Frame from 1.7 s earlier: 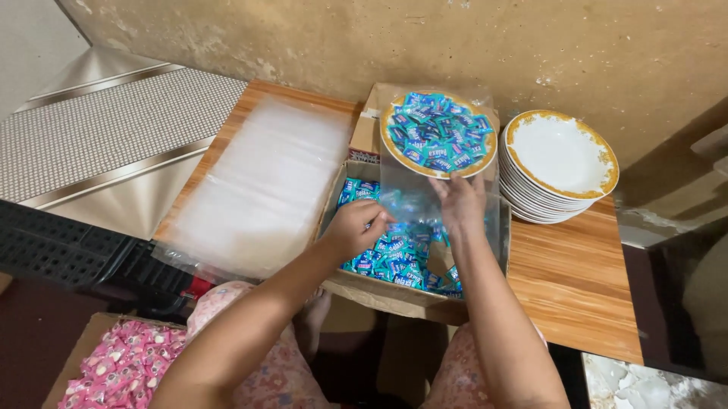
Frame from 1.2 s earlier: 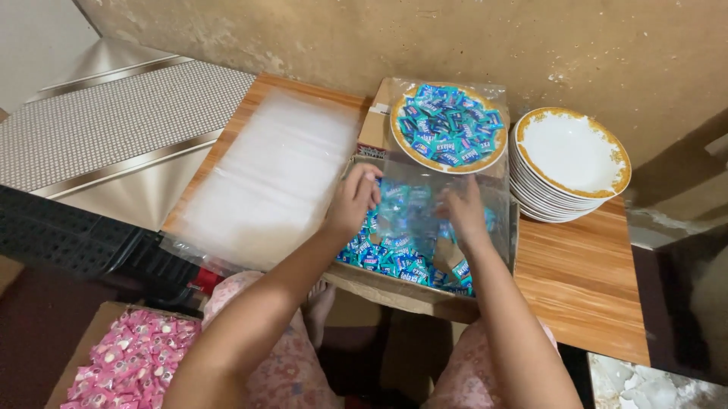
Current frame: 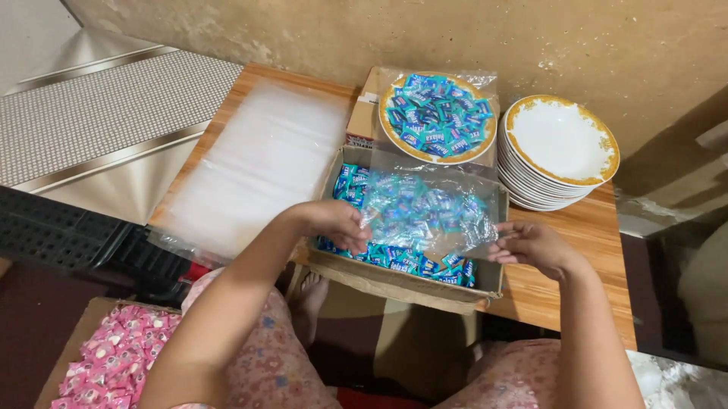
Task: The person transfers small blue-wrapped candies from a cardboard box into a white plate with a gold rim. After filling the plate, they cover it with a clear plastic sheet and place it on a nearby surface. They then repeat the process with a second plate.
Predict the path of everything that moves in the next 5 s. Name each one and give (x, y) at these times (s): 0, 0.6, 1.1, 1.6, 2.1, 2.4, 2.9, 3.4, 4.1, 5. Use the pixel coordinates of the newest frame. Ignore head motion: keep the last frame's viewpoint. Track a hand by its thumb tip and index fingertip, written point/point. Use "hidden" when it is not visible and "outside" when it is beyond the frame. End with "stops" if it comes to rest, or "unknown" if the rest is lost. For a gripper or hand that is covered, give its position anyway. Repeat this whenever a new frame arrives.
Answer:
gold-rimmed plate full of blue candies: (438, 117) (438, 117) (438, 117) (438, 117) (432, 125) (431, 132) (481, 145) (576, 253) (572, 251) outside
clear plastic bag: (433, 167) (430, 169) (427, 175) (429, 148) (429, 135) (426, 140) (444, 142) (545, 243) (560, 250) outside
left hand: (366, 235)/(365, 235) (372, 172)/(373, 173) (367, 160)/(370, 169) (367, 165)/(369, 165) (355, 170)/(363, 164) (375, 147)/(379, 141) (362, 159)/(358, 146) (511, 219)/(505, 208) (529, 206)/(521, 184) (571, 144)/(534, 149)
right hand: (503, 241)/(496, 229) (483, 189)/(480, 189) (481, 184)/(478, 188) (484, 179)/(494, 181) (443, 159)/(446, 163) (439, 171)/(442, 170) (548, 164)/(523, 167) (614, 275)/(616, 262) (614, 294)/(619, 285) (681, 292)/(682, 283)

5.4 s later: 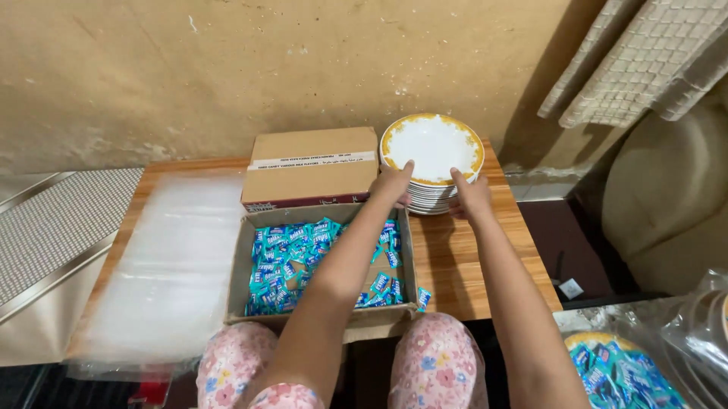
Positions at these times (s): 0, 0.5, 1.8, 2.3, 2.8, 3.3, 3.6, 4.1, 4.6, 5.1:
white gold-rimmed plate: (432, 149) (428, 147) (287, 162) (302, 152) stops
clear plastic bag: hidden hidden hidden (148, 252) (173, 246) (143, 208) (236, 140) (307, 153) (303, 169) (309, 178)
left hand: (417, 164)/(389, 172) (411, 177)/(383, 163) (269, 197)/(252, 193) (213, 214)/(209, 202) (190, 278)/(190, 268) (11, 282)/(41, 254) (158, 216)/(167, 204) (264, 184)/(270, 181) (258, 187)/(255, 173) (273, 195)/(251, 176)
right hand: (452, 171)/(472, 179) (453, 177)/(458, 182) (327, 179)/(345, 166) (233, 221)/(232, 220) (241, 256)/(218, 251) (226, 170)/(226, 173) (308, 146)/(301, 143) (371, 133)/(378, 125) (369, 162)/(382, 144) (377, 163)/(389, 154)

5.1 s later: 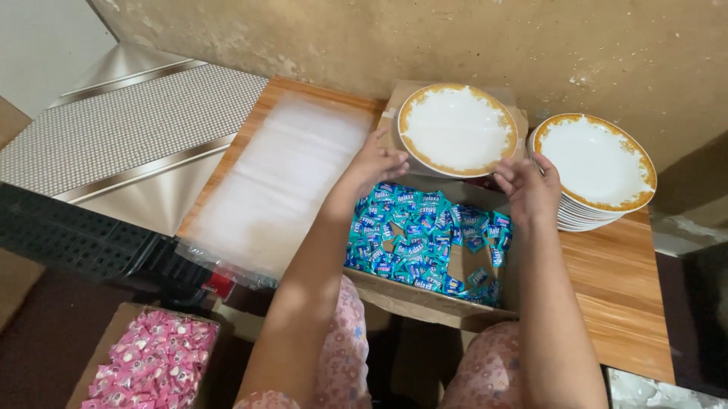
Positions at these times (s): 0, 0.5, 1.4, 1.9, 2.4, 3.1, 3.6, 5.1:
white gold-rimmed plate: (457, 130) (459, 125) (474, 233) (458, 212) (444, 219) (441, 209) (444, 194) (451, 147)
clear plastic bag: (453, 153) (452, 149) (451, 142) (450, 139) (445, 142) (445, 138) (448, 130) hidden
left hand: (403, 157)/(381, 130) (408, 139)/(402, 126) (396, 129)/(399, 135) (391, 132)/(396, 136) (389, 131)/(393, 136) (385, 133)/(389, 138) (390, 145)/(376, 137) (383, 129)/(384, 132)
right hand: (526, 161)/(540, 154) (477, 164)/(495, 155) (538, 216)/(532, 217) (516, 201)/(508, 206) (497, 201)/(490, 210) (492, 198)/(486, 200) (499, 188)/(501, 173) (505, 181)/(509, 158)

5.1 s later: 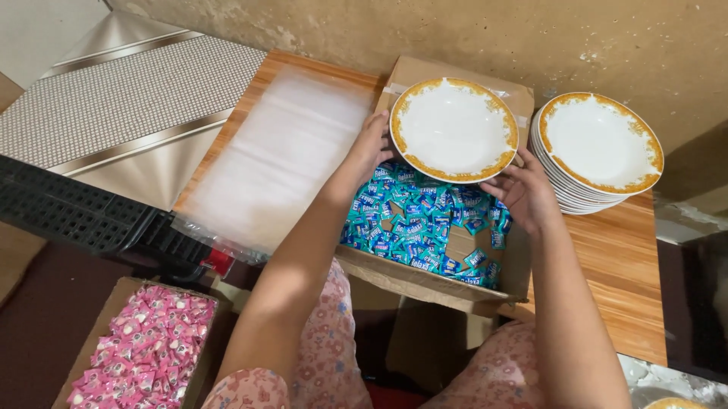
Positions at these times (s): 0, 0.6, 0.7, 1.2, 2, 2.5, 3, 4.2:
left hand: (383, 109)/(383, 113) (405, 181)/(386, 158) (411, 191)/(397, 163) (403, 230)/(412, 208) (418, 232)/(429, 213) (419, 214)/(429, 214) (407, 216)/(418, 214) (420, 221)/(441, 209)
right hand: (509, 166)/(514, 141) (472, 209)/(488, 194) (458, 211)/(469, 186) (453, 251)/(445, 214) (446, 242)/(437, 225) (453, 240)/(445, 227) (449, 251)/(444, 243) (482, 171)/(463, 159)

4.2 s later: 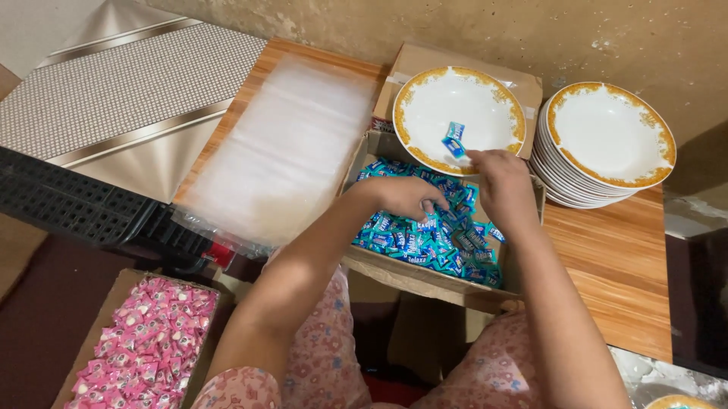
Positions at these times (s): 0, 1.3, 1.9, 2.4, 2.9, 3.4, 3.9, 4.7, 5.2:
blue-wrapped candy: hidden hidden (439, 220) (450, 182) (464, 159) (469, 150) (479, 139) stops
blue-wrapped candy: hidden hidden hidden (407, 206) (416, 202) (437, 193) (433, 142) (451, 145) (451, 145)
left hand: (422, 218)/(444, 206) (404, 235)/(415, 198) (392, 224)/(407, 210) (399, 221)/(413, 208) (415, 213)/(420, 206) (444, 204)/(446, 200) (437, 142)/(447, 133) (397, 249)/(414, 212) (406, 219)/(416, 217)
right hand: (487, 168)/(468, 155) (434, 250)/(418, 208) (442, 232)/(434, 220) (455, 188)/(448, 175) (479, 165)/(467, 154) (461, 174)/(462, 162) (478, 171)/(479, 158) (439, 271)/(439, 219) (456, 227)/(446, 216)

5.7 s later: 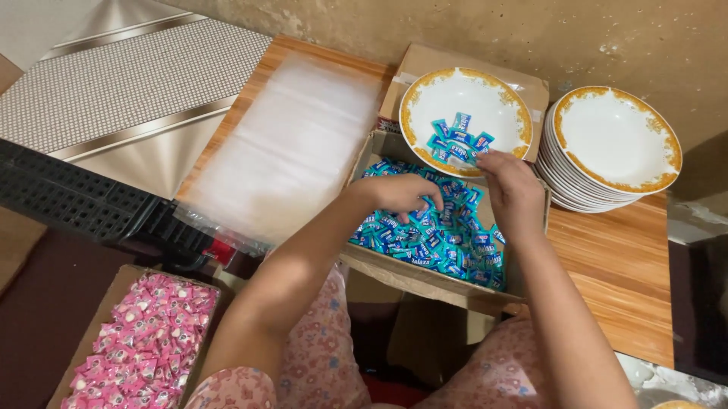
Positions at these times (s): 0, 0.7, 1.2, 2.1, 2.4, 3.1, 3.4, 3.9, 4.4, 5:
blue-wrapped candy: (428, 204) (456, 147) (450, 153) (450, 149) (450, 149) (450, 149) (450, 149) hidden hidden hidden
blue-wrapped candy: hidden hidden hidden hidden hidden (459, 203) (476, 171) (481, 129) (483, 123) (483, 123)
blue-wrapped candy: hidden hidden hidden hidden hidden (410, 192) (416, 187) (421, 161) (417, 132) (441, 124)
left hand: (422, 204)/(437, 210) (456, 156)/(469, 141) (451, 158)/(451, 154) (410, 235)/(421, 204) (394, 246)/(408, 225) (411, 199)/(421, 193) (413, 196)/(424, 188) (422, 162)/(436, 148) (415, 138)/(429, 123) (445, 155)/(456, 147)
right hand: (486, 165)/(476, 163) (478, 169)/(477, 155) (472, 173)/(470, 160) (441, 258)/(436, 206) (450, 265)/(435, 237) (465, 216)/(449, 195) (483, 172)/(479, 153) (477, 135)/(478, 119) (433, 157)/(433, 146) (469, 150)/(477, 127)

